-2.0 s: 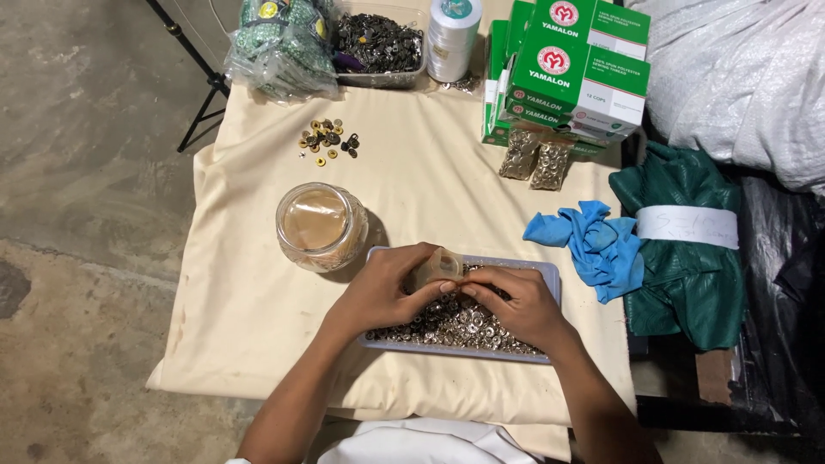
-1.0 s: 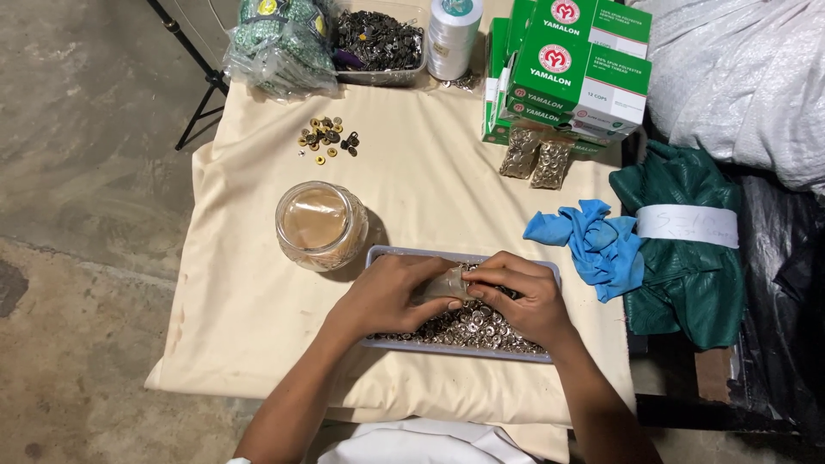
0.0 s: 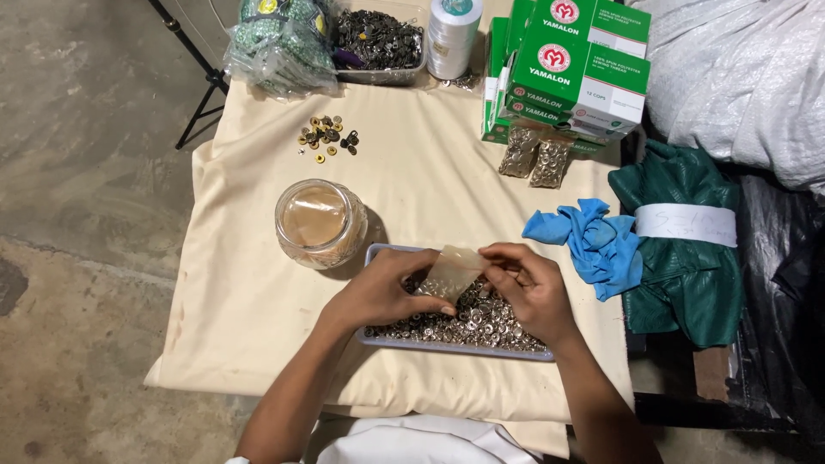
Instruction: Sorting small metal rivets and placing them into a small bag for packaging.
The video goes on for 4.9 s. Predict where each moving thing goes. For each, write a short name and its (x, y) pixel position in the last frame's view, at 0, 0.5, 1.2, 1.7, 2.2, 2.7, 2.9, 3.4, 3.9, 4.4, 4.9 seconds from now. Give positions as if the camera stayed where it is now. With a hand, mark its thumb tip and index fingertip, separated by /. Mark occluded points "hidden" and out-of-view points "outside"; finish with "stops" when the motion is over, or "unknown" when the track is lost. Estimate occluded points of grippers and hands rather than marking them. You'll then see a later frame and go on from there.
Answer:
small translucent plastic bag: (451, 272) (446, 263) (448, 268) (438, 255) (436, 253) (442, 266) (443, 267) (437, 255) (429, 251) stops
left hand: (451, 310)/(455, 269) (447, 289)/(450, 258) (446, 294)/(451, 261) (446, 277)/(457, 244) (438, 272)/(445, 238) (449, 282)/(456, 250) (446, 278)/(455, 250) (444, 278)/(449, 241) (441, 264)/(449, 233) stops
right hand: (490, 273)/(482, 255) (453, 305)/(453, 291) (461, 293)/(455, 289) (464, 287)/(456, 279) (467, 288)/(456, 284) (443, 323)/(428, 304) (446, 321)/(441, 314) (460, 298)/(448, 288) (471, 281)/(465, 273) (473, 279)/(462, 276) (451, 310)/(446, 304)

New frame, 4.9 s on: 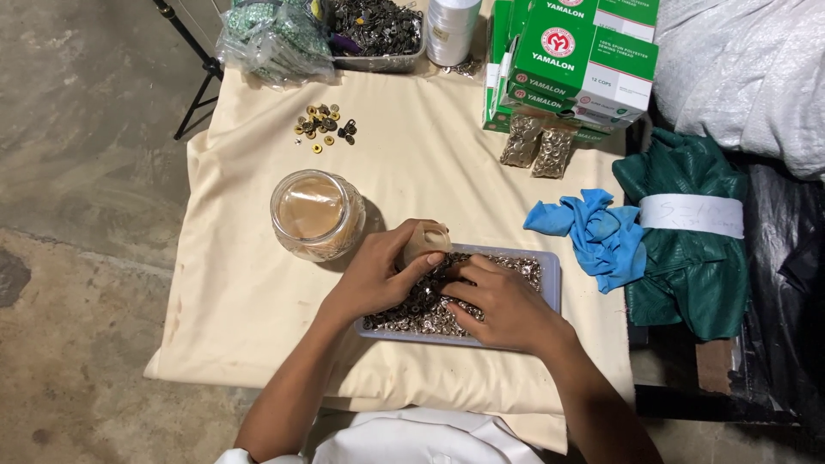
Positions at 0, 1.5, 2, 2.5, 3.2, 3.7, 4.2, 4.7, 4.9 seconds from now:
small translucent plastic bag: (427, 244) (441, 277) (438, 268) stops
left hand: (439, 257)/(445, 230) (456, 294)/(465, 261) (450, 285)/(458, 251) stops
right hand: (450, 304)/(445, 297) (469, 280)/(464, 274) (470, 268)/(457, 261) (445, 312)/(443, 298) (478, 272)/(460, 257) (481, 276)/(462, 254) (481, 257)/(460, 251) (475, 278)/(456, 257) (472, 280)/(454, 259)

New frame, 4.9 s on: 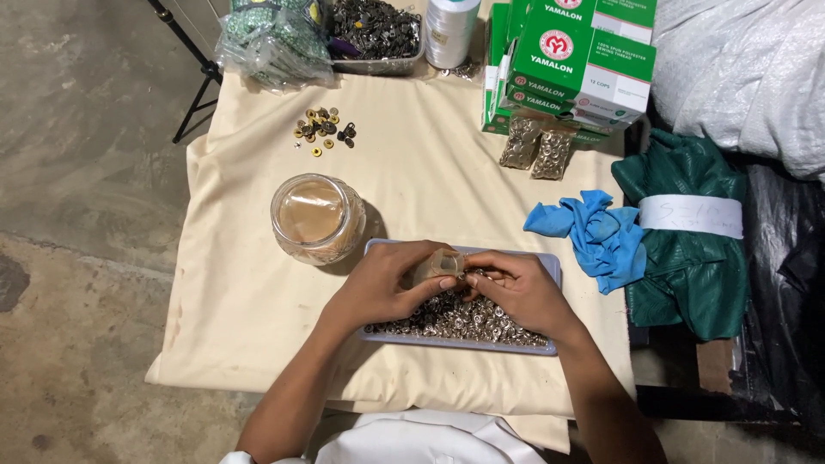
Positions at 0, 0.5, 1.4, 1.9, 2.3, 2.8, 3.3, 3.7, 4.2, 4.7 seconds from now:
small translucent plastic bag: (440, 266) (439, 266) (440, 266) (441, 266) (443, 269) (444, 287) (437, 263) (438, 252) stops
left hand: (452, 282)/(458, 247) (454, 282)/(459, 247) (454, 283)/(459, 249) (454, 282)/(458, 248) (454, 289)/(451, 259) (457, 308)/(455, 281) (447, 287)/(451, 237) (443, 275)/(444, 234) (448, 293)/(452, 240) (444, 275)/(449, 228)
right hand: (473, 282)/(455, 261) (470, 291)/(450, 256) (469, 286)/(458, 267) (473, 278)/(461, 260) (477, 276)/(471, 268) (470, 288)/(457, 280) (498, 261)/(482, 253) (474, 276)/(459, 271) (484, 274)/(466, 273) (462, 302)/(449, 295)

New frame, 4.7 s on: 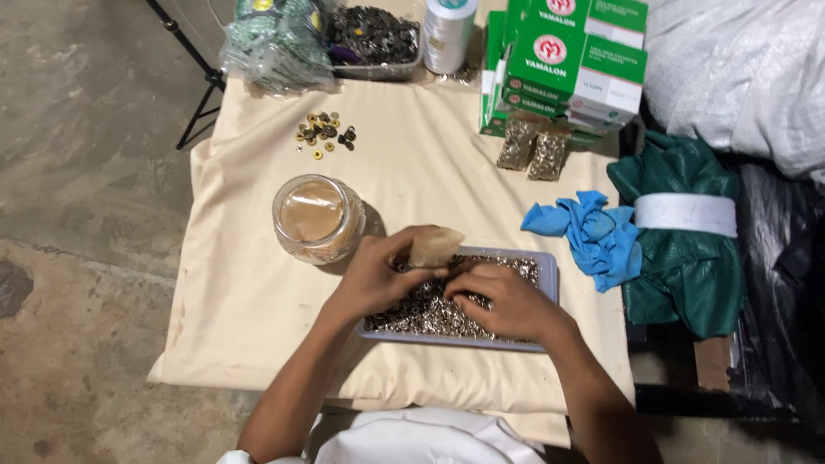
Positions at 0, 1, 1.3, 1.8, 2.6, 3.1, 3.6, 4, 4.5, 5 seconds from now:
small translucent plastic bag: (434, 249) (438, 249) (434, 248) (429, 253) (430, 256) (430, 256) (432, 255) (443, 268) (443, 272) (438, 245)
left hand: (442, 272)/(446, 226) (442, 278)/(436, 257) (434, 262)/(448, 239) (447, 280)/(445, 237) (445, 272)/(446, 235) (447, 272)/(447, 236) (449, 272)/(448, 241) (451, 286)/(453, 253) (452, 291)/(452, 262) (442, 271)/(444, 221)
right hand: (460, 299)/(447, 292) (463, 284)/(451, 273) (460, 284)/(451, 266) (459, 282)/(456, 275) (482, 259)/(465, 259) (471, 279)/(457, 258) (480, 270)/(475, 259) (482, 262)/(478, 252) (479, 264)/(474, 250) (456, 321)/(441, 290)

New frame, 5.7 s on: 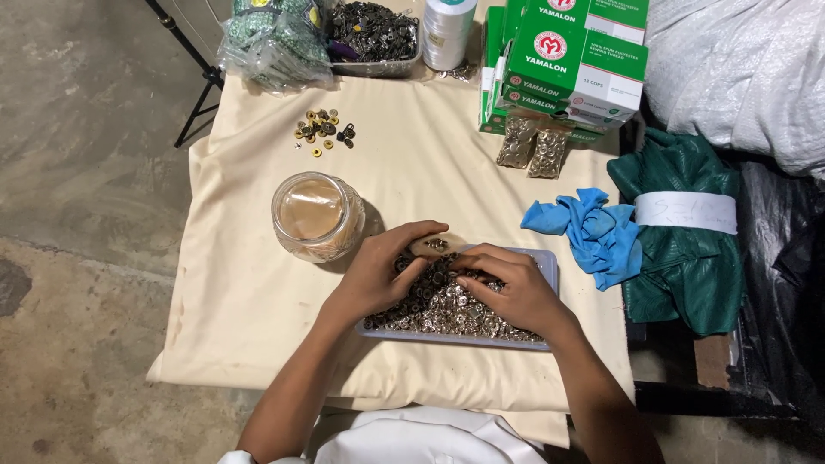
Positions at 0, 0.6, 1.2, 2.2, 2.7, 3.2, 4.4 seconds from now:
small translucent plastic bag: (436, 246) (439, 246) (432, 253) (434, 260) (434, 262) (436, 262) (441, 294)
left hand: (430, 258)/(445, 225) (438, 265)/(445, 234) (444, 273)/(448, 231) (450, 280)/(447, 242) (450, 282)/(446, 248) (449, 283)/(448, 247) (453, 299)/(459, 282)
right hand: (459, 281)/(449, 268) (462, 278)/(451, 270) (468, 270)/(451, 262) (462, 289)/(451, 276) (462, 288)/(456, 279) (462, 291)/(454, 280) (465, 293)/(467, 294)

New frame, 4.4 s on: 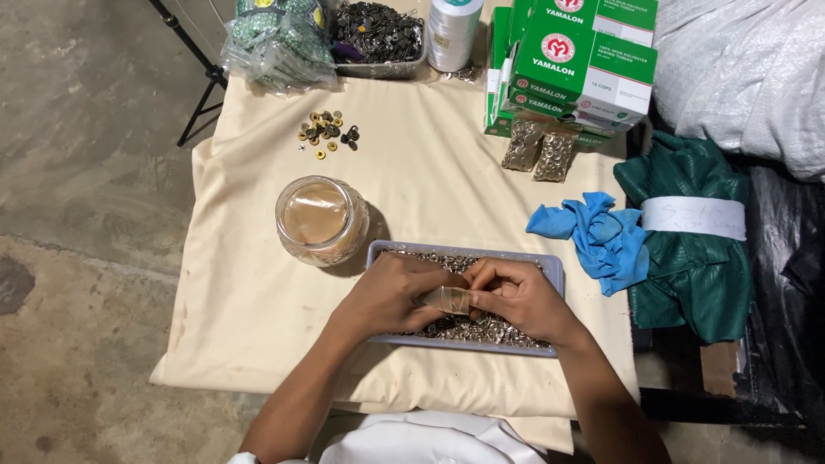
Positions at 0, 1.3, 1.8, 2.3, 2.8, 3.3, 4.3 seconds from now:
small translucent plastic bag: (446, 300) (443, 281) (445, 289) (442, 281) (456, 272) (445, 255) (446, 259)
left hand: (458, 306)/(464, 289) (446, 294)/(454, 264) (451, 308)/(447, 275) (449, 298)/(451, 266) (449, 295)/(465, 253) (439, 273)/(450, 245) (445, 273)/(456, 246)
right hand: (470, 299)/(472, 300) (479, 279)/(476, 272) (474, 290)/(472, 283) (455, 313)/(453, 286) (482, 272)/(480, 262) (482, 269)/(468, 258) (457, 295)/(453, 287)

